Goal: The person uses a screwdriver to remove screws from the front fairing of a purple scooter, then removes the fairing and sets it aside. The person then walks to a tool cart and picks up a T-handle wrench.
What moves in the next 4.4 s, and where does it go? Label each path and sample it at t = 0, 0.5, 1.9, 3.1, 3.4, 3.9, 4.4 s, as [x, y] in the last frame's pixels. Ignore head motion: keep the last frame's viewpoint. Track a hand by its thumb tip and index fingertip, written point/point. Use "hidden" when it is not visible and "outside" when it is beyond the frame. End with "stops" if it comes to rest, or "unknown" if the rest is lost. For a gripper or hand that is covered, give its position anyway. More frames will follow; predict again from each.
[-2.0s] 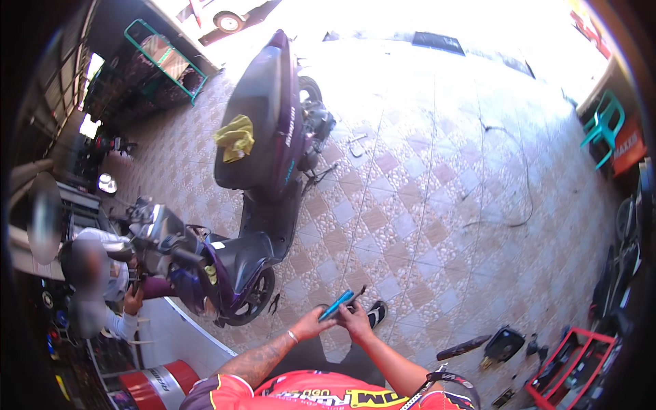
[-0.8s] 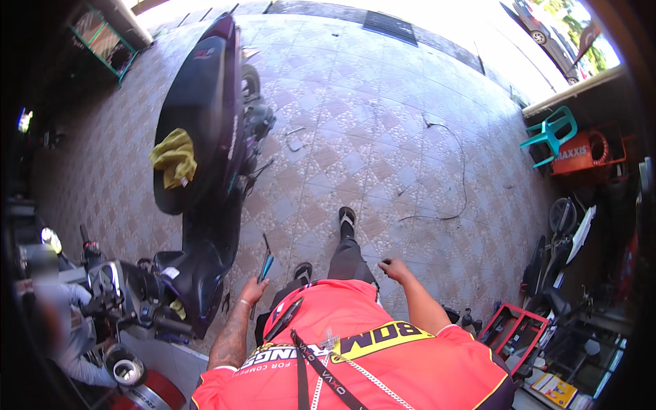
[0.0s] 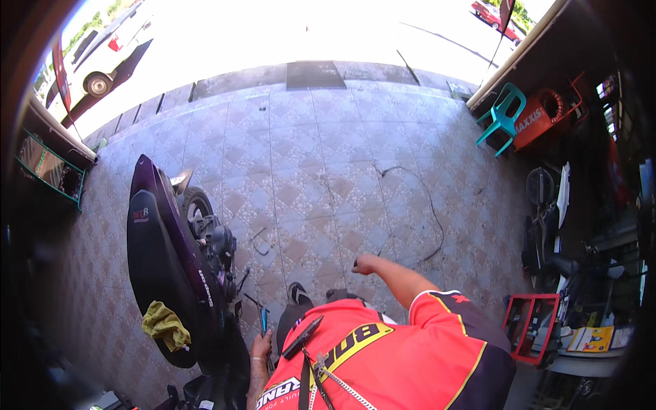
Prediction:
teal screwdriver and T-handle wrench: [262, 320] [252, 298] [318, 129] [386, 124] [422, 114] [447, 117] [390, 147]
bunch of keys with beaded keychain: [356, 263] [365, 240] [381, 193] [410, 155] [438, 132] [437, 113] [373, 141]
left hand: [270, 330]/[270, 338] [257, 308]/[255, 315] [316, 131]/[311, 131] [383, 123]/[379, 122] [414, 114]/[411, 113] [423, 110]/[433, 115] [357, 135]/[367, 141]
right hand: [352, 270]/[357, 266] [358, 244]/[363, 246] [379, 189]/[380, 196] [411, 156]/[410, 158] [440, 136]/[440, 139] [443, 109]/[446, 112] [363, 131]/[381, 154]

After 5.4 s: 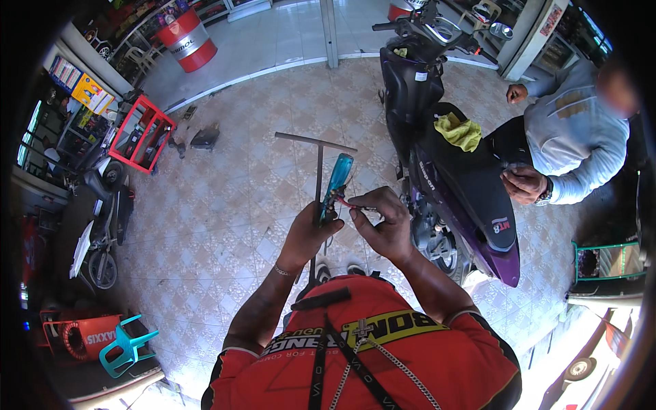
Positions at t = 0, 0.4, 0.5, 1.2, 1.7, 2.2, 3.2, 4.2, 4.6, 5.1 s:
teal screwdriver and T-handle wrench: [328, 187] [291, 189] [286, 190] [259, 198] [276, 209] [302, 193] [345, 189] [324, 180] [334, 181] [346, 176]
bunch of keys with beaded keychain: [336, 201] [300, 201] [294, 200] [277, 216] [291, 233] [331, 214] [357, 204] [353, 203] [359, 207] [371, 204]
left hand: [340, 223]/[331, 216] [302, 224]/[295, 214] [297, 226]/[290, 216] [282, 242]/[270, 224] [295, 251]/[283, 232] [329, 237]/[312, 221] [370, 235]/[352, 218] [352, 215]/[338, 204] [357, 216]/[345, 204] [368, 213]/[357, 202]
right hand: [354, 212]/[353, 203] [304, 206]/[304, 202] [296, 197]/[295, 195] [281, 211]/[283, 197] [297, 232]/[297, 224] [343, 206]/[344, 202] [369, 200]/[366, 189] [360, 206]/[364, 196] [366, 213]/[368, 205] [379, 210]/[376, 198]

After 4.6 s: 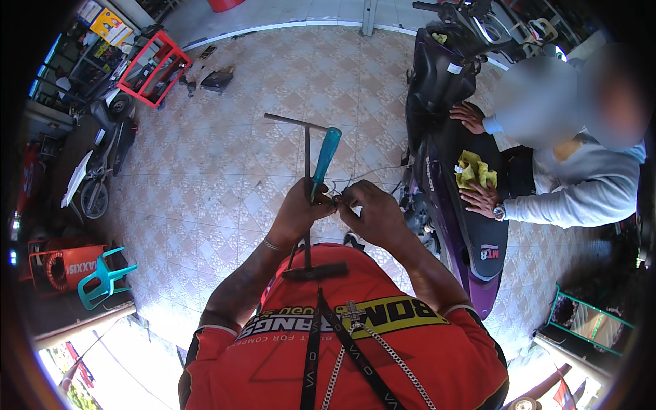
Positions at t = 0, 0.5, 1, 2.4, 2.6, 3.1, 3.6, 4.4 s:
teal screwdriver and T-handle wrench: [318, 163] [330, 162] [329, 164] [333, 172] [333, 175] [336, 175] [337, 174] [345, 176]
bunch of keys with beaded keychain: [337, 199] [351, 199] [347, 200] [351, 208] [351, 207] [348, 214] [357, 211] [354, 213]
left hand: [333, 208]/[324, 191] [344, 209]/[336, 193] [343, 204]/[337, 196] [339, 212]/[336, 207] [341, 213]/[337, 208] [345, 211]/[341, 207] [346, 208]/[342, 205] [351, 208]/[346, 207]
right hand: [343, 209]/[347, 200] [357, 209]/[358, 194] [355, 210]/[354, 200] [363, 210]/[371, 199] [361, 210]/[364, 196] [360, 216]/[357, 209] [361, 218]/[360, 210] [365, 217]/[367, 209]

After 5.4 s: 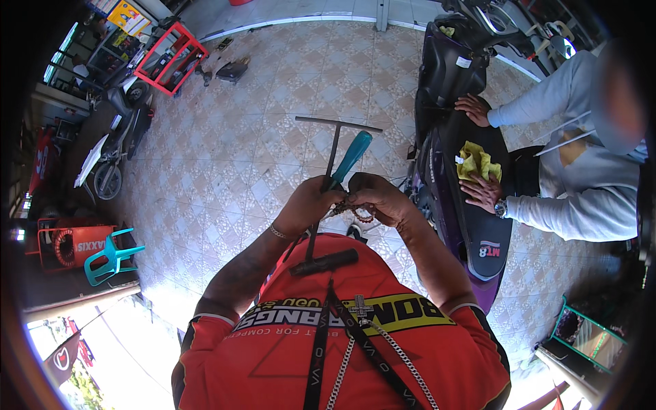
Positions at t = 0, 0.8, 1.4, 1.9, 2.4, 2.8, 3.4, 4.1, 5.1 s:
teal screwdriver and T-handle wrench: [340, 165] [327, 177] [326, 164] [321, 162] [320, 165] [312, 159] [322, 161] [317, 163] [319, 170]
bunch of keys with beaded keychain: [351, 208] [338, 210] [335, 196] [338, 194] [333, 189] [333, 186] [339, 176] [327, 184] [430, 98]
left hand: [341, 195]/[339, 197] [330, 205]/[328, 209] [330, 191]/[329, 197] [327, 188]/[325, 193] [326, 191]/[325, 195] [324, 186]/[324, 189] [333, 185]/[334, 194] [326, 184]/[328, 196] [326, 192]/[325, 201]
right hand: [353, 199]/[351, 190] [349, 215]/[349, 206] [349, 191]/[348, 187] [365, 196]/[365, 189] [339, 181]/[340, 169] [346, 177]/[347, 164] [354, 179]/[365, 159] [331, 188]/[332, 180] [430, 89]/[431, 91]

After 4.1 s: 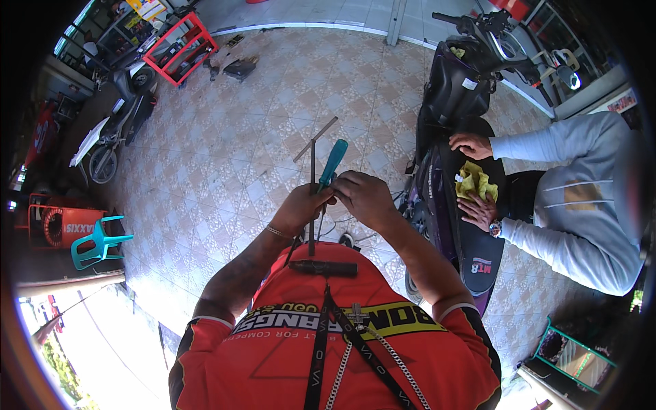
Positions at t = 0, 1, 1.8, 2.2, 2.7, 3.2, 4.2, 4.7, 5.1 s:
teal screwdriver and T-handle wrench: [325, 169] [326, 176] [310, 172] [289, 159] [204, 157] [171, 180] [121, 137] [116, 72] [134, 46]
bunch of keys with beaded keychain: [333, 191] [439, 116] hidden hidden hidden hidden hidden hidden hidden
long thin black cable: [351, 206] [351, 206] [351, 206] [351, 206] [334, 158] [281, 132] hidden hidden hidden
small dark metal piece: hidden [338, 191] [322, 184] [302, 172] hidden hidden hidden hidden hidden
left hand: [332, 190]/[332, 203] [331, 198]/[329, 207] [318, 190]/[315, 199] [295, 178]/[298, 184] [212, 165]/[217, 168] [178, 182]/[181, 182] [126, 141]/[128, 141] [114, 112]/[114, 116] [119, 121]/[119, 127]
right hand: [337, 194]/[339, 186] [440, 108]/[440, 110] [499, 116]/[510, 107] [286, 221]/[288, 216] [333, 133]/[339, 134] [288, 167]/[295, 167] [118, 141]/[121, 144] [114, 76]/[117, 76] [134, 48]/[138, 45]

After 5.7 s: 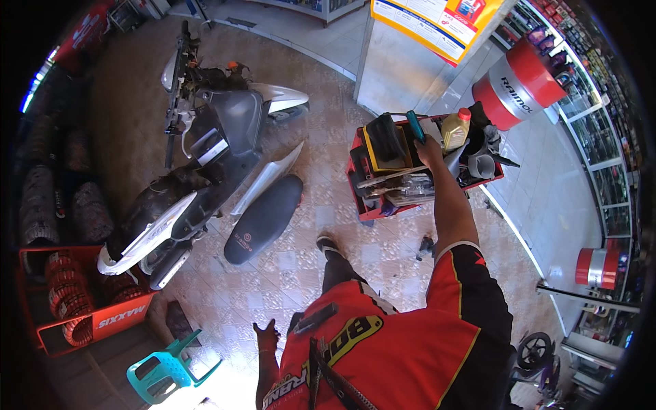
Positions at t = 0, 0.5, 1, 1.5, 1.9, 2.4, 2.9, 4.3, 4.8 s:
teal screwdriver and T-handle wrench: [417, 130] [418, 152] hidden hidden hidden hidden hidden hidden hidden
small dark metal piece: hidden hidden hidden hidden hidden [112, 319] hidden hidden [92, 93]
left hand: [274, 323]/[254, 320] [266, 296]/[244, 300] [269, 302]/[244, 300] [237, 328]/[231, 335] [237, 352]/[243, 358] [176, 351]/[179, 356] [153, 340]/[149, 336] [95, 202]/[98, 208] [86, 147]/[87, 152]
right hand: [416, 141]/[421, 141] [423, 165]/[428, 162] [414, 139]/[420, 137] [281, 255]/[281, 251] [202, 263]/[203, 252] [113, 323]/[113, 319] [94, 309]/[98, 306] [117, 159]/[122, 157] [90, 96]/[94, 94]

